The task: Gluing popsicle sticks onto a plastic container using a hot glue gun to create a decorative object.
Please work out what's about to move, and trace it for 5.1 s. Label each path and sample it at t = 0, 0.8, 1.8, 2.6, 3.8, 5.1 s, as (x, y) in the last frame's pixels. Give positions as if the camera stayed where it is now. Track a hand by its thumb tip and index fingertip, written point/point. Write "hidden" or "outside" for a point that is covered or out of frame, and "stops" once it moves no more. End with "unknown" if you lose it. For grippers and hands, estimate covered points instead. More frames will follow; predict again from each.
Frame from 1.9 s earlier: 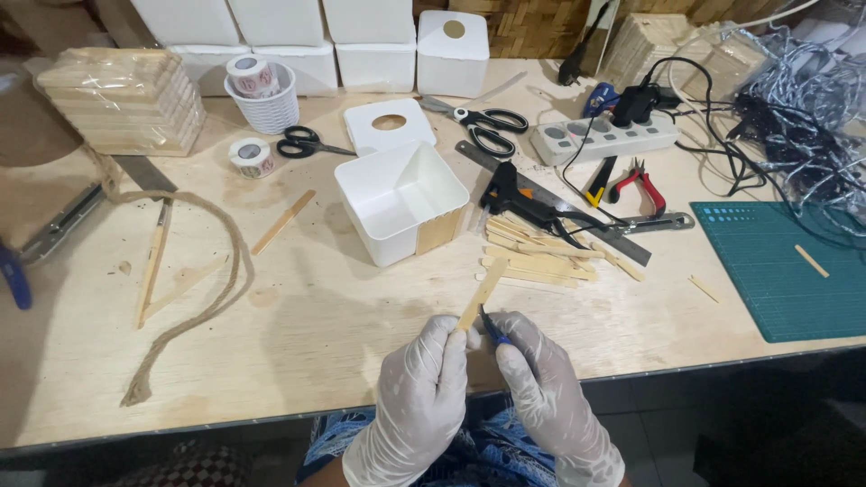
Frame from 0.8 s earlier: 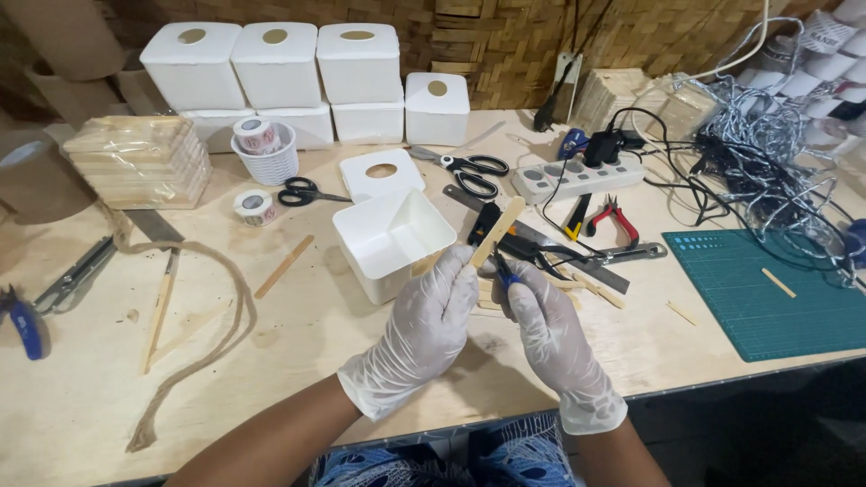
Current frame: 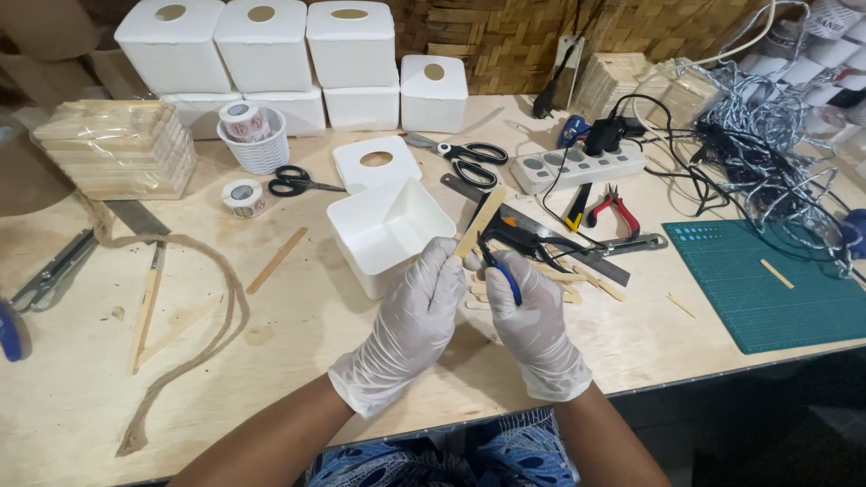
blue-handled cutting pliers: (502, 272) (480, 272) (479, 268) (479, 293) (575, 266) (534, 310)
black hot glue gun: (514, 231) (514, 231) (514, 231) (514, 231) (514, 231) (496, 211)
wooden popsicle stick: (479, 223) (466, 215) (476, 228) (467, 226) (424, 288) (426, 206)
left hand: (456, 259)/(474, 260) (441, 237)/(457, 261) (447, 253)/(456, 267) (439, 242)/(451, 263) (415, 290)/(425, 301) (422, 224)/(420, 216)
right hand: (493, 269)/(487, 263) (489, 283)/(465, 272) (486, 276)/(467, 271) (474, 303)/(465, 309) (550, 276)/(568, 256) (502, 229)/(508, 207)

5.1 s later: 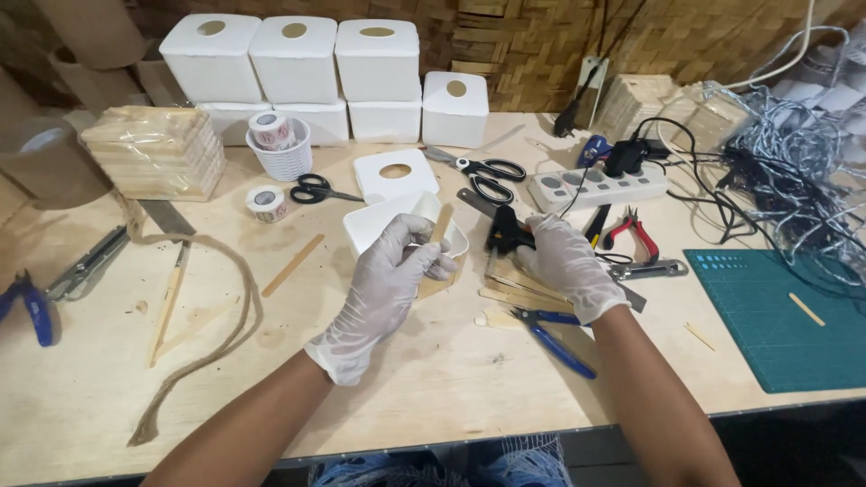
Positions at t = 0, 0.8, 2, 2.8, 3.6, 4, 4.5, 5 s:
black hot glue gun: (511, 233) (514, 240) (501, 256) (499, 258) (503, 258) (501, 260) (524, 219) (510, 241)
wooden popsicle stick: (441, 226) (443, 263) (444, 272) (444, 274) (445, 278) (439, 277) (438, 257) (442, 246)
left hand: (436, 243)/(435, 235) (418, 250)/(415, 255) (416, 271)/(418, 267) (415, 268)/(419, 265) (416, 268)/(422, 267) (411, 268)/(418, 265) (413, 242)/(410, 245) (443, 267)/(432, 258)
right hand: (518, 250)/(526, 228) (527, 264)/(533, 273) (499, 278)/(509, 283) (503, 280)/(510, 289) (496, 280)/(500, 288) (513, 280)/(512, 287) (526, 242)/(527, 214) (512, 255)/(528, 222)

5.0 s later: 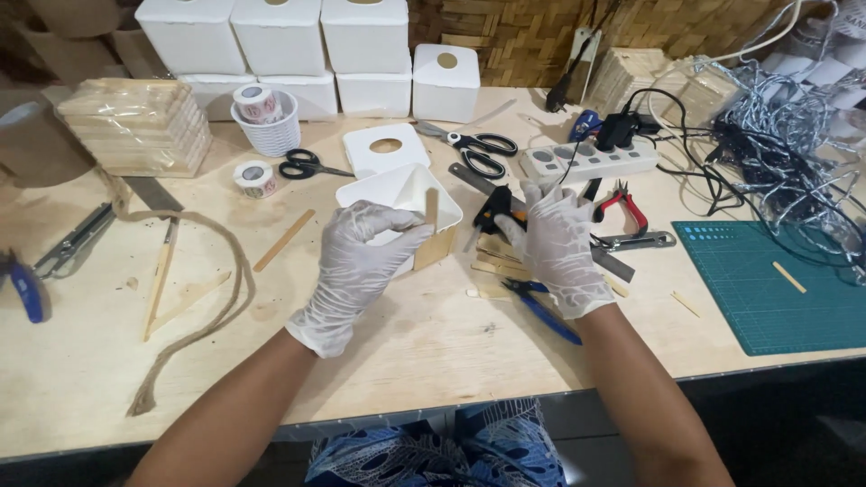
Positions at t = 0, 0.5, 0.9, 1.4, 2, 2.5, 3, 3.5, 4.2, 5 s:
white open plastic container with sticks on its side: (403, 214) (403, 214) (403, 214) (412, 211) (424, 224) (425, 226) (423, 227) (427, 228) (420, 229) (430, 231)
wooden popsicle stick: (432, 211) (443, 233) (443, 237) (460, 266) (434, 258) (427, 251) stops
left hand: (433, 232)/(422, 223) (448, 260)/(437, 246) (447, 257)/(432, 234) (412, 253)/(412, 239) (414, 235)/(432, 217) (413, 235)/(431, 215) (428, 243)/(426, 212) stops
right hand: (502, 225)/(518, 193) (446, 258)/(438, 263) (447, 261)/(452, 261) (462, 287)/(466, 288) (445, 283)/(446, 288) (438, 278)/(438, 283) (437, 281)/(438, 286) (434, 275)/(441, 282) (416, 264)/(436, 276) (431, 269)/(450, 274)

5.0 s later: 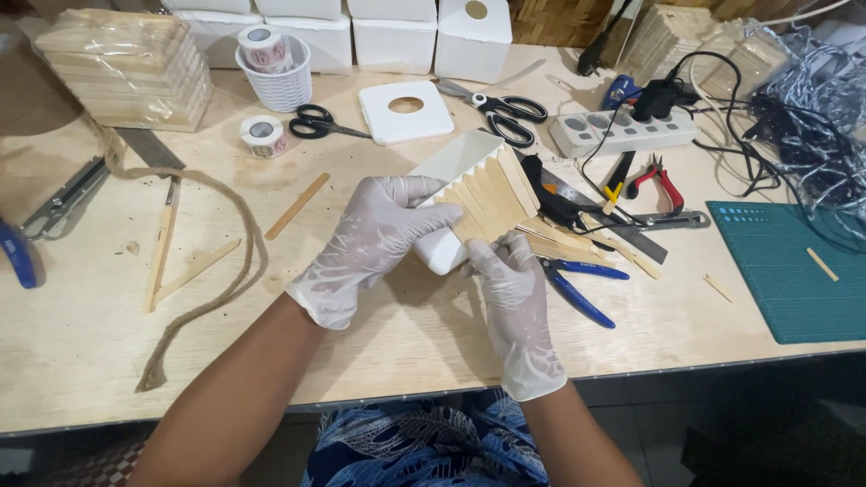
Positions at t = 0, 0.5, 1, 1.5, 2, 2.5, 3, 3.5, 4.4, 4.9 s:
white open plastic container with sticks on its side: (468, 200) (468, 198) (400, 170) (395, 173) (394, 177) (394, 177) (394, 177) (394, 177) (402, 174) (459, 159)
blue-handled cutting pliers: (575, 281) (575, 281) (575, 281) (575, 281) (589, 283) (635, 291) stops
wooden popsicle stick: hidden hidden hidden hidden hidden (554, 273) (528, 268) (529, 266) (608, 286) (514, 250)
left hand: (470, 213)/(460, 181) (471, 218)/(463, 190) (427, 204)/(420, 178) (407, 233)/(405, 186) (498, 277)/(484, 264) (518, 261)/(513, 265) (493, 269)/(481, 261) (497, 265)/(486, 262) (422, 247)/(389, 191) (446, 210)/(453, 215)
right hand: (466, 242)/(486, 248) (467, 245)/(486, 248) (537, 270)/(554, 241) (610, 292)/(612, 281) (569, 311)/(601, 287) (646, 318)/(648, 301) (651, 317)/(655, 310) (635, 316)/(658, 295) (580, 317)/(563, 302) (536, 283)/(533, 294)

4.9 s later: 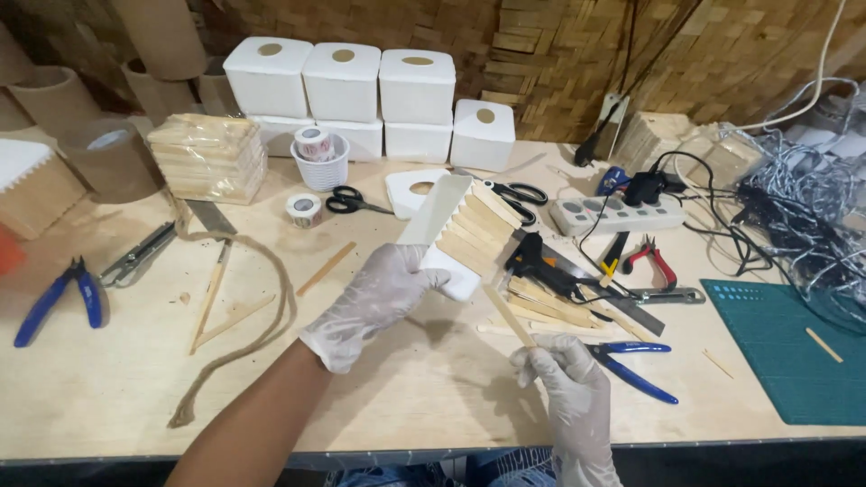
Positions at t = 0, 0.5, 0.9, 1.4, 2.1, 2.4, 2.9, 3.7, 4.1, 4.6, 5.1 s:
white open plastic container with sticks on its side: (460, 237) (481, 251) (481, 259) (483, 258) (461, 233) (464, 238) (451, 231) (440, 214) stops
blue-handled cutting pliers: (625, 363) (625, 363) (625, 363) (625, 363) (625, 363) (625, 363) (615, 356) (516, 329) (482, 306) (490, 304) (488, 302)
wooden popsicle stick: (509, 317) (478, 288) (477, 292) (480, 291) (473, 275) (467, 279) (465, 271) (462, 257) stops
left hand: (449, 278)/(454, 282) (467, 297)/(481, 275) (469, 305)/(483, 265) (468, 288)/(481, 275) (443, 270)/(448, 272) (437, 276)/(449, 267) (437, 264)/(444, 247) (432, 255)/(437, 235) (432, 261)/(437, 243) (435, 261)/(443, 240) (434, 260)/(441, 236)
right hand: (529, 348)/(527, 357) (516, 306)/(515, 317) (518, 308)/(514, 312) (518, 304)/(514, 312) (601, 357)/(623, 335) (624, 381)/(652, 349) (611, 382)/(638, 334) (539, 336)/(492, 329) (482, 327)/(475, 308) (483, 321)/(494, 296) (481, 318)/(493, 293)

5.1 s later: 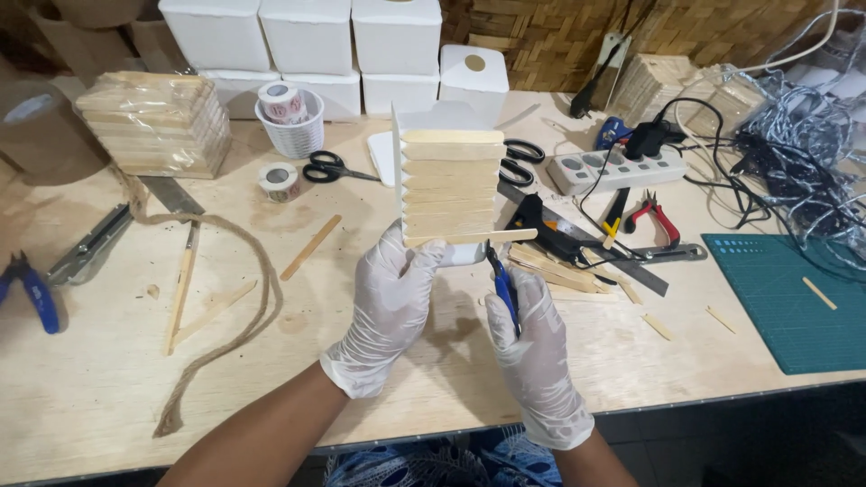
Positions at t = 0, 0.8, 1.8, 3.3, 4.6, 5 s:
white open plastic container with sticks on its side: (447, 184) (448, 185) (454, 191) (436, 213) (438, 203) (438, 203)
blue-handled cutting pliers: (502, 281) (503, 283) (515, 301) (562, 224) (518, 243) (500, 260)
wooden popsicle stick: (475, 237) (477, 239) (484, 243) (489, 267) (471, 208) (477, 216)
left hand: (440, 239)/(446, 210) (441, 236)/(447, 212) (448, 246)/(450, 214) (482, 281)/(478, 262) (459, 252)/(464, 256) (459, 262)/(466, 258)
right hand: (490, 297)/(501, 268) (497, 294)/(504, 278) (486, 311)/(504, 307) (521, 241)/(534, 224) (526, 248)/(494, 238) (510, 268)/(488, 282)

